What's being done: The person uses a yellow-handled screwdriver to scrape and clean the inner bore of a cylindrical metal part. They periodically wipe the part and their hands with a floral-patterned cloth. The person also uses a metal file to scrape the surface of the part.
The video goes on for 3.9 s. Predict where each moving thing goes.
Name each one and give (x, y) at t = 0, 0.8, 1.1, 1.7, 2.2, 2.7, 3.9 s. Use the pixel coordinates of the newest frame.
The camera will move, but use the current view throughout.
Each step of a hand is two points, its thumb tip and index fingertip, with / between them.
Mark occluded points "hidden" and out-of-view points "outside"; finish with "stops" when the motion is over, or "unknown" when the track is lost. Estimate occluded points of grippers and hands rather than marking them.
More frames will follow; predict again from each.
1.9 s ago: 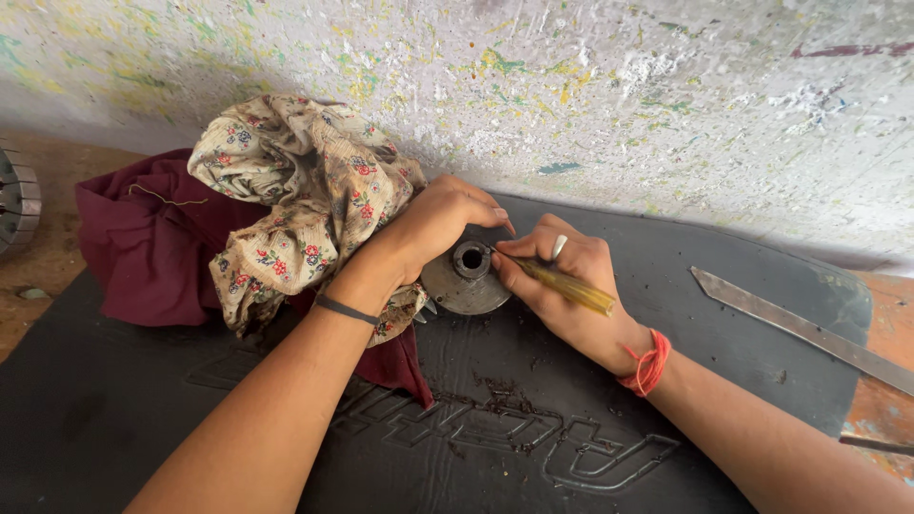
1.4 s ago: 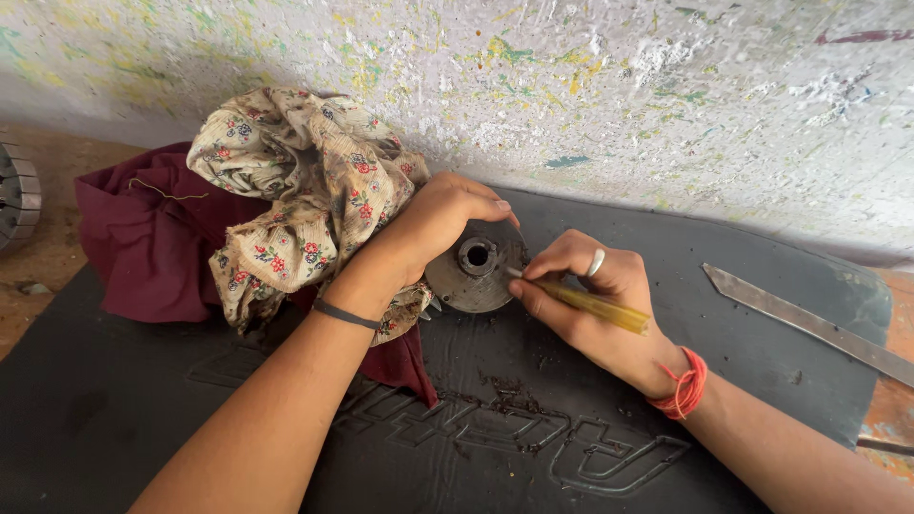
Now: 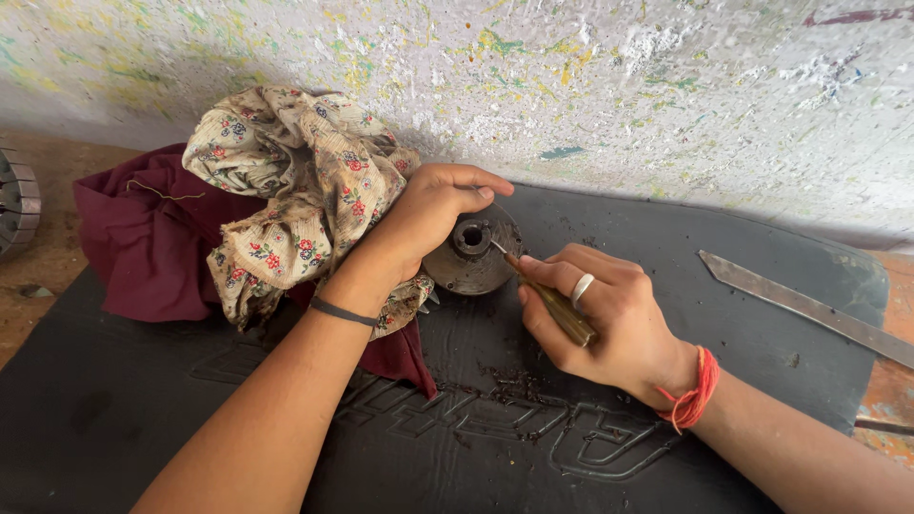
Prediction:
yellow-handled screwdriver: (550, 298) (546, 291) (542, 279) (543, 291) (551, 308) (537, 278) (561, 310)
left hand: (489, 196)/(510, 194) (489, 197)/(504, 205) (482, 195)/(506, 205) (475, 194)/(501, 205) stops

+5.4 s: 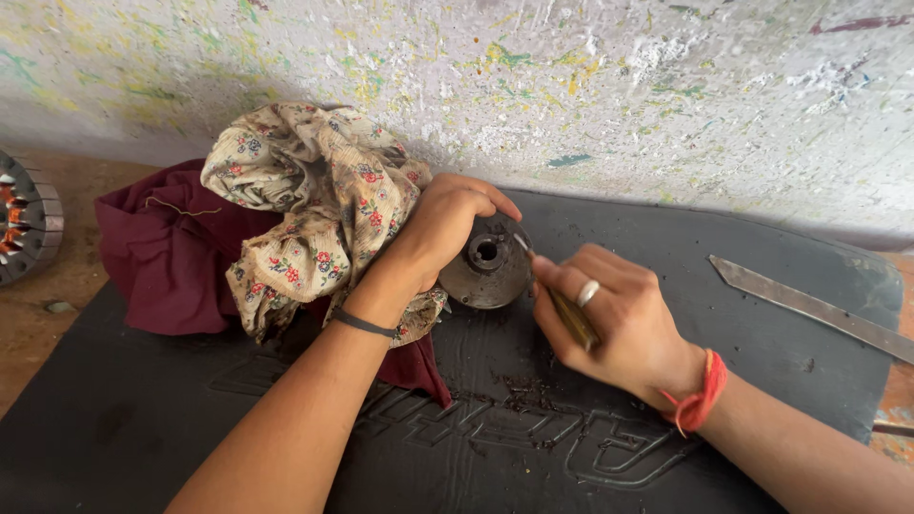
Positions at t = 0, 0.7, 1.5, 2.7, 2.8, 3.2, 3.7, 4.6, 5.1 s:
yellow-handled screwdriver: (563, 303) (574, 297) (577, 299) (582, 300) (583, 300) (587, 311) (587, 299) (576, 293) (583, 304)
left hand: (485, 208)/(510, 220) (483, 208)/(507, 218) (483, 210)/(509, 219) (510, 220)/(520, 220) stops
right hand: (537, 287)/(535, 265) (545, 283)/(544, 262) (552, 283)/(548, 265) (560, 280)/(561, 271) (560, 280)/(561, 271) (559, 283)/(563, 280) (560, 276)/(560, 269) stops

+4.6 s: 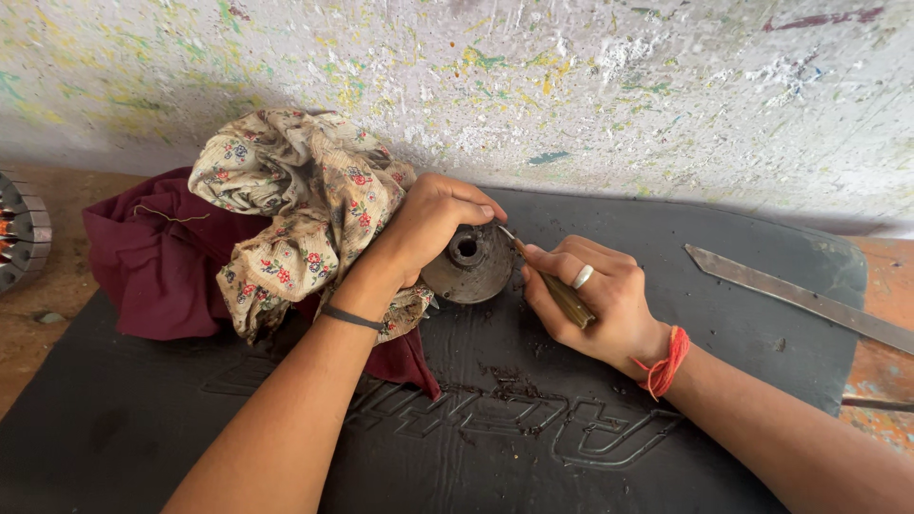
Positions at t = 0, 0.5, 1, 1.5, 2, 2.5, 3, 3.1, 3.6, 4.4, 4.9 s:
yellow-handled screwdriver: (554, 287) (561, 297) (552, 288) (561, 299) (574, 292) (554, 282) (547, 273) (549, 270) (591, 281) (578, 266) (609, 200)
round metal part with central bore: (468, 261) (470, 263) (469, 262) (470, 263) (469, 262) (468, 261) (470, 263) (470, 263) (472, 262) (467, 264) (492, 258)
left hand: (486, 213)/(501, 220) (486, 215)/(501, 221) (486, 213)/(501, 221) (485, 215)/(500, 221) (490, 214)/(503, 216) (492, 215)/(500, 219) (488, 213)/(500, 216) (487, 210)/(502, 210) (494, 211)/(495, 204) (502, 222)/(495, 223) (517, 308)/(516, 230)
right hand: (533, 276)/(533, 261) (533, 274)/(533, 265) (532, 280)/(535, 264) (536, 276)/(539, 267) (547, 269)/(547, 261) (533, 273)/(532, 252) (525, 265)/(523, 243) (528, 261)/(528, 243) (565, 253)/(560, 247) (542, 251)/(549, 241) (571, 215)/(555, 230)

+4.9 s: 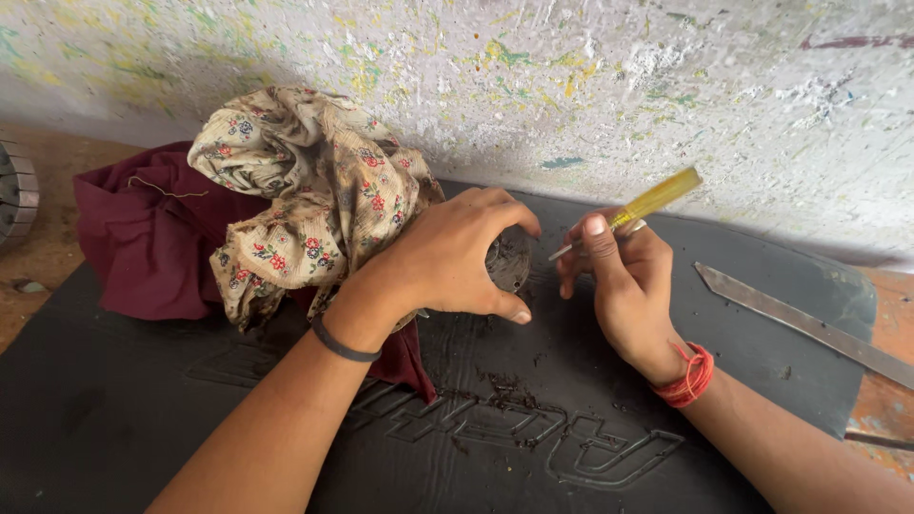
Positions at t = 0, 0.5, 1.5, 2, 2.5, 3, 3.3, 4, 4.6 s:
yellow-handled screwdriver: (631, 211) (598, 201) (594, 202) (595, 208) (595, 207) (596, 216) (601, 204) (605, 204) (601, 308)
left hand: (526, 315)/(532, 235) (533, 298)/(539, 240) (531, 294)/(539, 260) (531, 295)/(540, 249) (530, 294)/(543, 252) (533, 294)/(541, 254) (532, 296)/(541, 252) (532, 299)/(541, 250) (516, 312)/(513, 205)
right hand: (590, 224)/(571, 237) (564, 217)/(550, 237) (560, 220)/(549, 240) (562, 222)/(552, 242) (559, 224)/(550, 243) (560, 227)/(552, 244) (558, 230)/(554, 245) (560, 233)/(558, 241) (555, 285)/(563, 274)

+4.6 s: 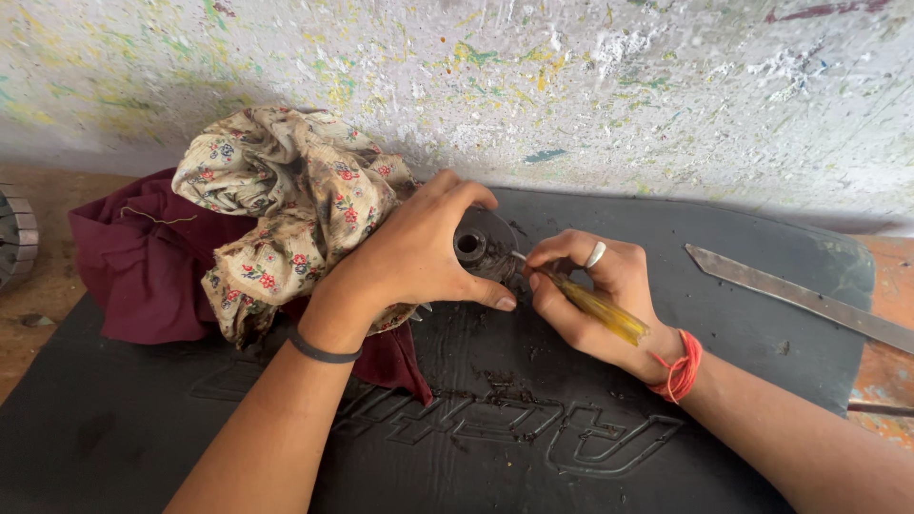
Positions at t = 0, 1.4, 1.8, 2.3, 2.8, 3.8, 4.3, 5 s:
yellow-handled screwdriver: (583, 298) (553, 300) (565, 304) (561, 282) (567, 298) (574, 276) (574, 267) (579, 290)
left hand: (502, 308)/(491, 204) (494, 302)/(510, 222) (511, 298)/(505, 220) (510, 293)/(506, 218) (512, 295)/(509, 218) stops
right hand: (537, 279)/(543, 268) (515, 284)/(521, 277) (519, 273)/(523, 271) (522, 270)/(521, 266) (518, 266)/(523, 264) (536, 268)/(539, 273) (535, 265)/(534, 264) (529, 262)/(535, 266)

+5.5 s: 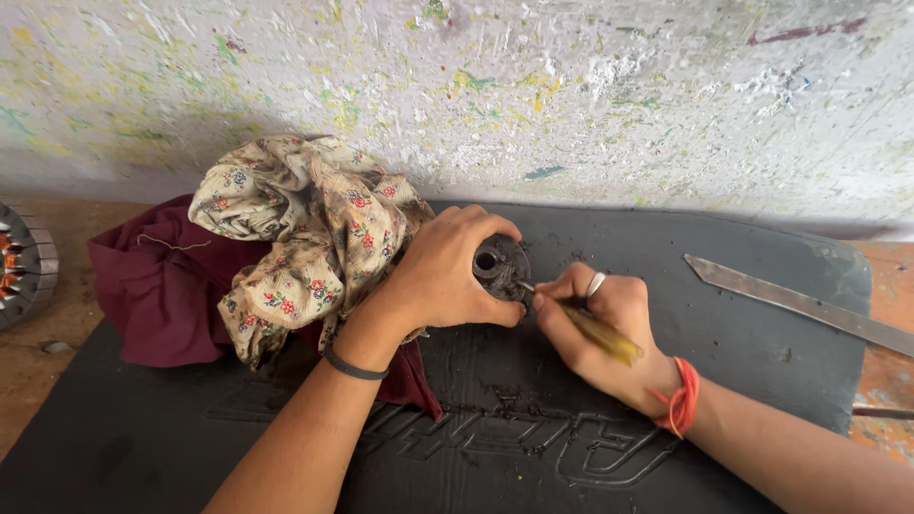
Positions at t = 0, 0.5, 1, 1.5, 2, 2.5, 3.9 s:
yellow-handled screwdriver: (586, 323) (579, 325) (578, 298) (584, 301) (582, 309) (584, 297) (573, 367)
round metal part with central bore: (497, 268) (497, 268) (496, 268) (497, 266) (496, 268) (494, 265) (482, 280)
left hand: (513, 307)/(512, 236) (511, 306)/(512, 236) (511, 306)/(512, 238) (513, 308)/(512, 238) (512, 305)/(511, 237) (513, 304)/(509, 236) (489, 222)/(503, 220)
right hand: (541, 283)/(550, 290) (532, 293)/(536, 294) (537, 282)/(542, 281) (540, 278)/(543, 279) (540, 278)/(542, 281) (543, 279)/(548, 284) (569, 280)/(507, 270)

